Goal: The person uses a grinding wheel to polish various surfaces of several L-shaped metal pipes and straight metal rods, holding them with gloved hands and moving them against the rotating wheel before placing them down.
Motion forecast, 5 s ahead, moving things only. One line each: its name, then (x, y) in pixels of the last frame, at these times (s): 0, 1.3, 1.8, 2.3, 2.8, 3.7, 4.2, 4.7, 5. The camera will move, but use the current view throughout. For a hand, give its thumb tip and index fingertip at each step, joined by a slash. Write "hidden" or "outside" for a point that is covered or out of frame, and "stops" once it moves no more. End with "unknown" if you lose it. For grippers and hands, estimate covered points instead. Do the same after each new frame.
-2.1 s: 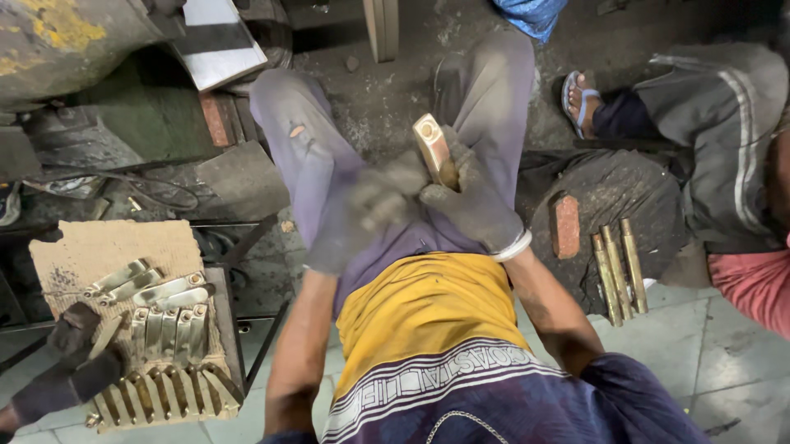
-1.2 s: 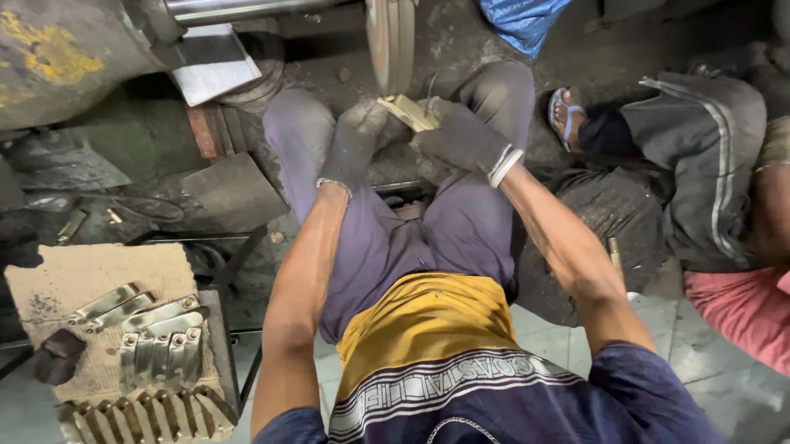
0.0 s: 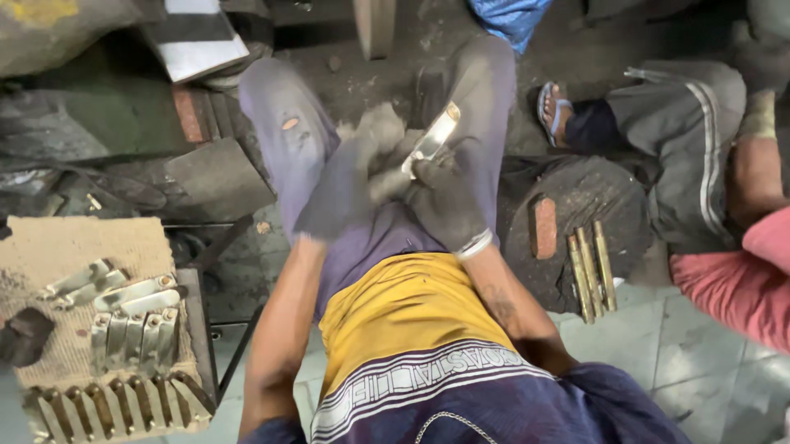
flat brass handle piece: (431, 139) (150, 329) (54, 332) (62, 303) (64, 330) stops
left hand: (397, 174)/(396, 135) (190, 321)/(202, 319) (91, 338)/(77, 346) (68, 324)/(58, 319) (48, 333)/(4, 336) (273, 201)/(284, 201) (292, 182)/(302, 180) (295, 184)/(308, 178) (296, 185)/(311, 176)
right hand: (407, 175)/(400, 162) (372, 185)/(355, 173) (360, 173)/(343, 157) (371, 167)/(357, 154) (386, 159)/(379, 144) (567, 292)/(583, 283) (568, 294)/(572, 290) (577, 299)/(581, 295) (564, 315)/(570, 300)

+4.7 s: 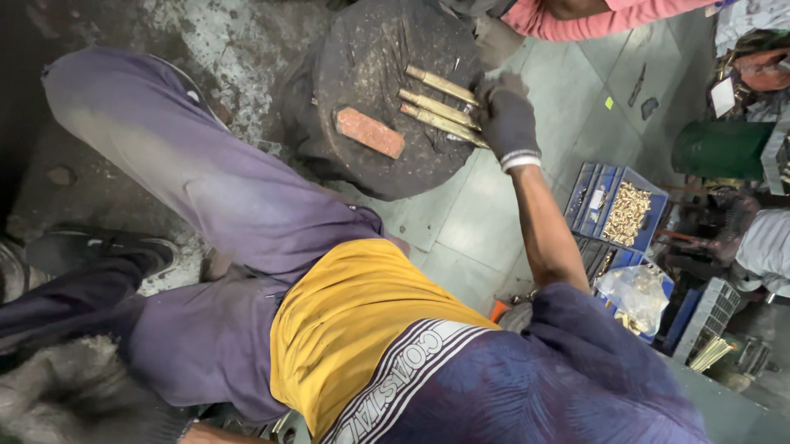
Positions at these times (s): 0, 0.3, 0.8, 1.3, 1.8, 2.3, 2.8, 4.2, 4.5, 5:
L-shaped brass pipe: (444, 125) (444, 118) (450, 128) (498, 125) (390, 224) (273, 193) (203, 218) (108, 338) (117, 368) (175, 347)
left hand: (42, 392)/(64, 355) (39, 398)/(59, 355) (42, 384)/(59, 338) (48, 380)/(65, 328) (257, 234)/(257, 192) (193, 270)/(182, 222) (188, 267)/(185, 225) (109, 285)/(104, 246) (152, 265)/(75, 233) (165, 245)/(79, 228)
right hand: (483, 107)/(483, 100) (484, 134)/(477, 116) (474, 147)/(466, 133) (490, 149)/(502, 133) (406, 137)/(381, 95) (320, 156)/(293, 133) (300, 169)/(277, 117) (258, 208)/(212, 172) (247, 256)/(207, 204) (260, 231)/(243, 191)

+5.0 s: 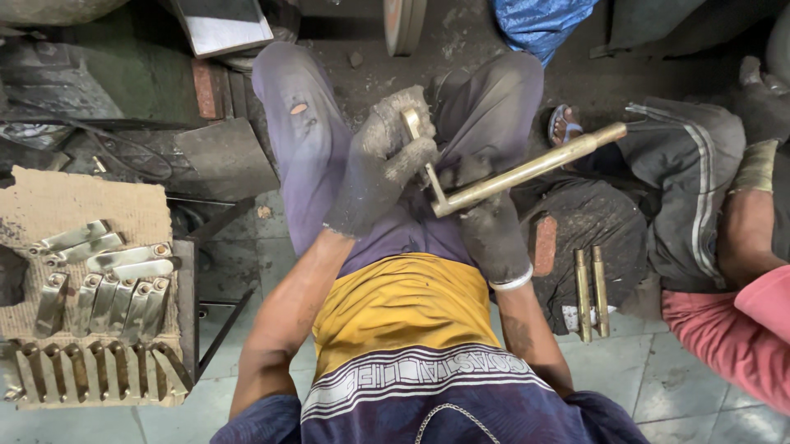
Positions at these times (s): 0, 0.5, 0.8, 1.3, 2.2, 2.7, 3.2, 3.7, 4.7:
L-shaped brass pipe: (512, 178) (510, 174) (480, 210) (453, 101) (353, 163) (326, 123) (331, 111) (348, 107) (365, 100)
left hand: (430, 147)/(419, 99) (415, 137)/(418, 114) (433, 144)/(438, 104) (432, 167)/(437, 139) (364, 125)/(374, 112) (331, 84)/(338, 106) (329, 67)/(339, 87) (347, 59)/(357, 82) (365, 52)/(374, 71)
right hand: (456, 196)/(459, 172) (516, 212)/(542, 178) (494, 219)/(507, 202) (425, 192)/(434, 169) (449, 119)/(439, 95) (405, 77)/(394, 73) (400, 63)/(395, 74) (416, 62)/(408, 64) (434, 66)/(430, 73)

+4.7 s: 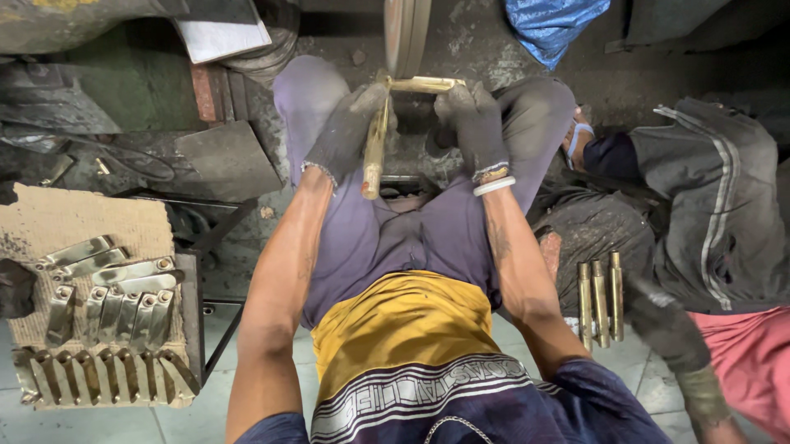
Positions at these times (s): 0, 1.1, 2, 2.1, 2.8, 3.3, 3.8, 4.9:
L-shaped brass pipe: (378, 131) (387, 182) (486, 215) (494, 222) (443, 221) (429, 156) (430, 136) (453, 224)
left hand: (380, 87)/(389, 105) (396, 145)/(409, 157) (506, 239)/(512, 194) (503, 244)/(512, 194) (426, 168)/(445, 140) (407, 112)/(421, 108) (407, 95)/(421, 93) (433, 182)/(457, 160)
right hand: (450, 94)/(446, 100) (492, 156)/(492, 137) (472, 278)/(491, 245) (481, 282)/(490, 257) (431, 304)/(427, 284) (425, 199)/(424, 193) (425, 169)/(424, 167) (448, 286)/(467, 239)

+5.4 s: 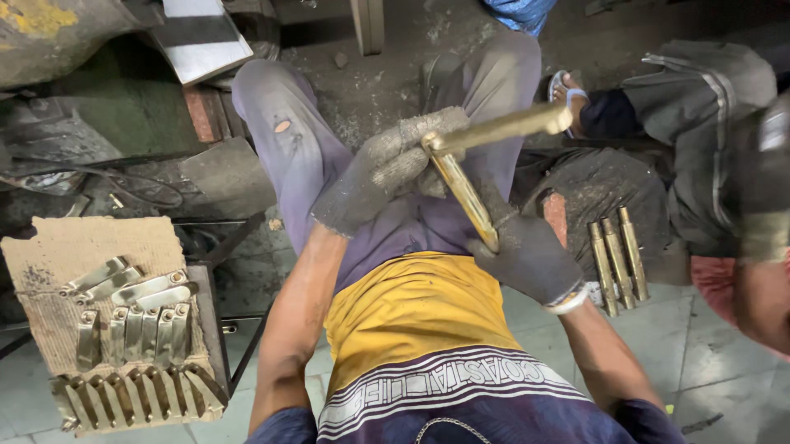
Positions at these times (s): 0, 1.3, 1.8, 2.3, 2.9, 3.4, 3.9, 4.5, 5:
L-shaped brass pipe: (459, 187) (495, 199) (542, 142) (472, 95) (453, 59) (444, 50) (437, 39) (429, 45) (418, 51)
left hand: (427, 157)/(453, 120) (428, 168)/(456, 144) (469, 208)/(475, 177) (378, 106)/(394, 93) (372, 65)/(388, 80) (362, 62)/(381, 71) (355, 58)/(372, 62) (351, 60)/(369, 60) (344, 70)/(356, 72)
right hand: (473, 244)/(487, 175) (547, 254)/(552, 232) (544, 131)/(523, 124) (467, 69)/(459, 72) (449, 38)/(448, 47) (439, 28)/(440, 39) (427, 19)/(428, 29) (420, 20)/(421, 30) (413, 19)/(399, 27)

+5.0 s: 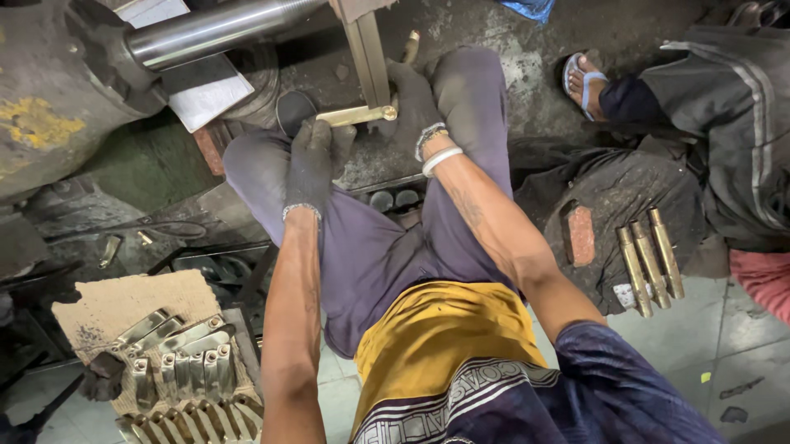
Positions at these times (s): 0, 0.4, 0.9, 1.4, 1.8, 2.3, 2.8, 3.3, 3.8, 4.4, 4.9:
L-shaped brass pipe: (396, 92) (392, 106) (480, 195) (488, 211) (483, 253) (426, 294) (449, 262) (444, 255) (453, 259) (428, 250) (352, 261)
left hand: (323, 123)/(336, 121) (326, 141)/(339, 144) (341, 195)/(354, 166) (360, 197)/(364, 172) (388, 197)/(385, 174) (434, 208)/(426, 209) (429, 198)/(448, 189) (419, 189)/(453, 186) (439, 177)/(476, 186) (398, 189)/(437, 170) (340, 208)/(318, 180)
right hand: (388, 62)/(374, 71) (394, 71)/(375, 86) (471, 205)/(456, 171) (470, 220)/(466, 195) (479, 329)/(486, 293) (450, 330)/(447, 300) (439, 312)/(440, 282) (429, 297)/(450, 230) (435, 305)/(455, 228) (423, 294)/(446, 218) (347, 367)/(344, 311)

